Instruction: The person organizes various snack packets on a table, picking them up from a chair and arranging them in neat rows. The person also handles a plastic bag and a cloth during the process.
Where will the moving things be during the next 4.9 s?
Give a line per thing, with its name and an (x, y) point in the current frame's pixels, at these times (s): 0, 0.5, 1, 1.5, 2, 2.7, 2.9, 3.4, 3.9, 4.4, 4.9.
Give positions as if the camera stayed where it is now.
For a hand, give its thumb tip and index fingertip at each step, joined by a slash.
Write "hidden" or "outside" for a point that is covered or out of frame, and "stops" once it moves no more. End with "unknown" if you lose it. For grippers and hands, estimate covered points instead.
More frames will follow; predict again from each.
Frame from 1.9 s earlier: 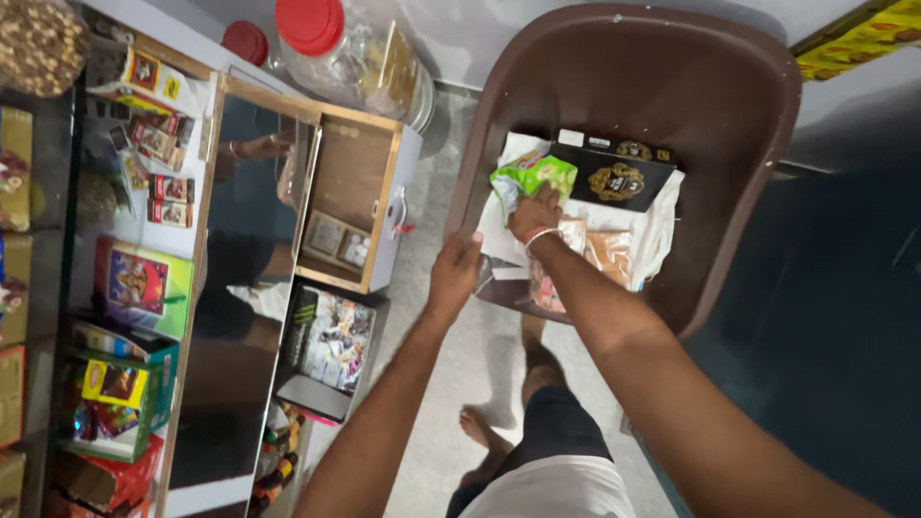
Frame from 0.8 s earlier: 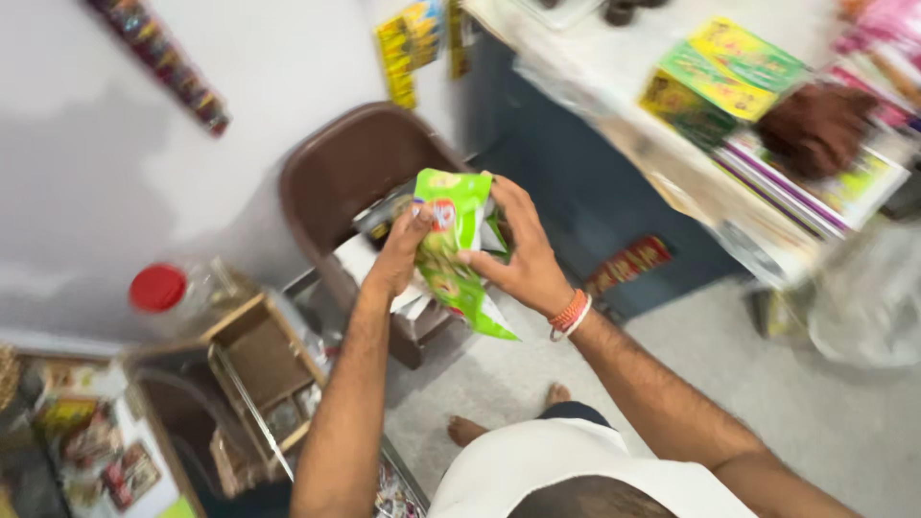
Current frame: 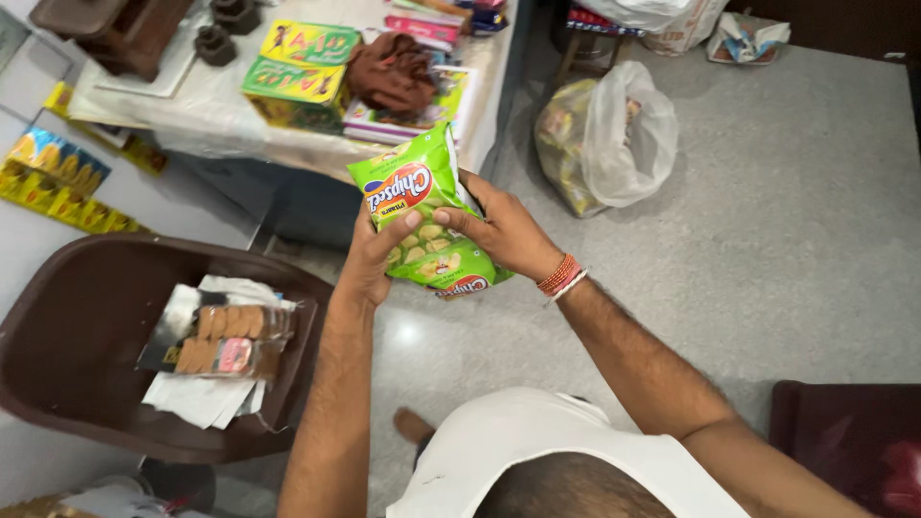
green Chipsez chip packets: (426, 213) (506, 73) outside outside outside outside outside outside outside outside outside
left hand: (411, 216)/(402, 178) (509, 52)/(489, 32) outside outside outside outside outside outside outside outside outside
right hand: (437, 217)/(440, 173) (546, 123)/(558, 80) outside outside outside outside outside outside outside outside outside

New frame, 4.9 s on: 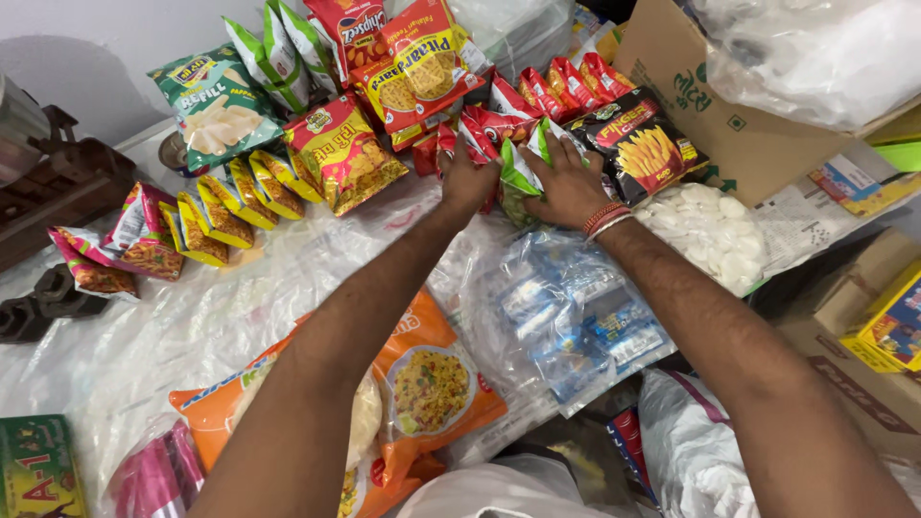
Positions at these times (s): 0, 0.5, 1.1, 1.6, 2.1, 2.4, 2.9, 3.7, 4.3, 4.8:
left hand: (499, 161)/(453, 132) (493, 166)/(458, 136) (345, 303)/(357, 256) outside outside outside outside outside outside outside
right hand: (526, 209)/(522, 145) (531, 213)/(522, 154) (360, 317)/(315, 246) outside outside outside outside outside outside outside

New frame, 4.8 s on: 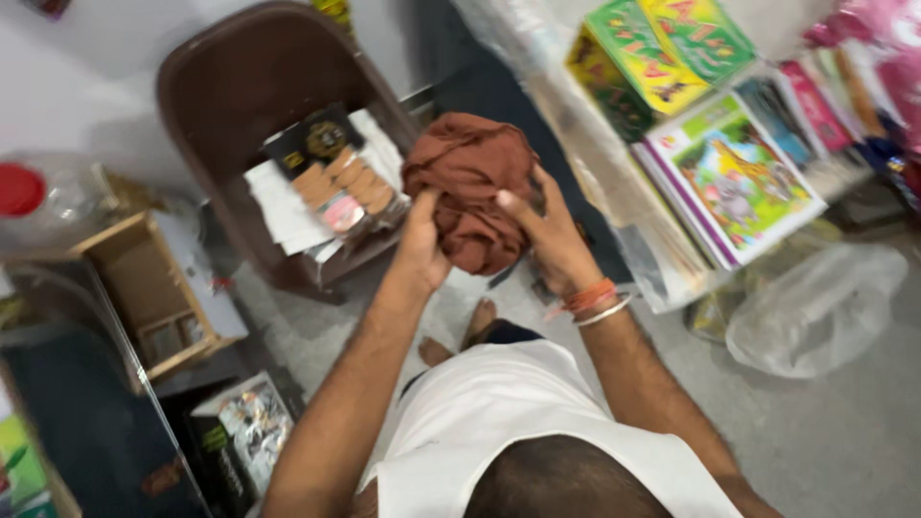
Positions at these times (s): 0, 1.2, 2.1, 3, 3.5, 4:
crumpled brown cloth: (472, 187) (372, 213) (345, 217) (295, 153) (217, 127) outside
clear biscuit pack with pink label: (330, 200) (315, 202) (301, 204) (276, 178) (276, 72) (258, 32)
left hand: (444, 183)/(467, 170) (323, 224)/(324, 235) (312, 218)/(317, 228) (263, 210)/(255, 215) (238, 139)/(240, 134) (264, 73)/(219, 48)
right hand: (503, 194)/(514, 161) (376, 203)/(382, 198) (349, 207)/(354, 203) (308, 150)/(310, 124) (265, 166)/(216, 110) (279, 39)/outside

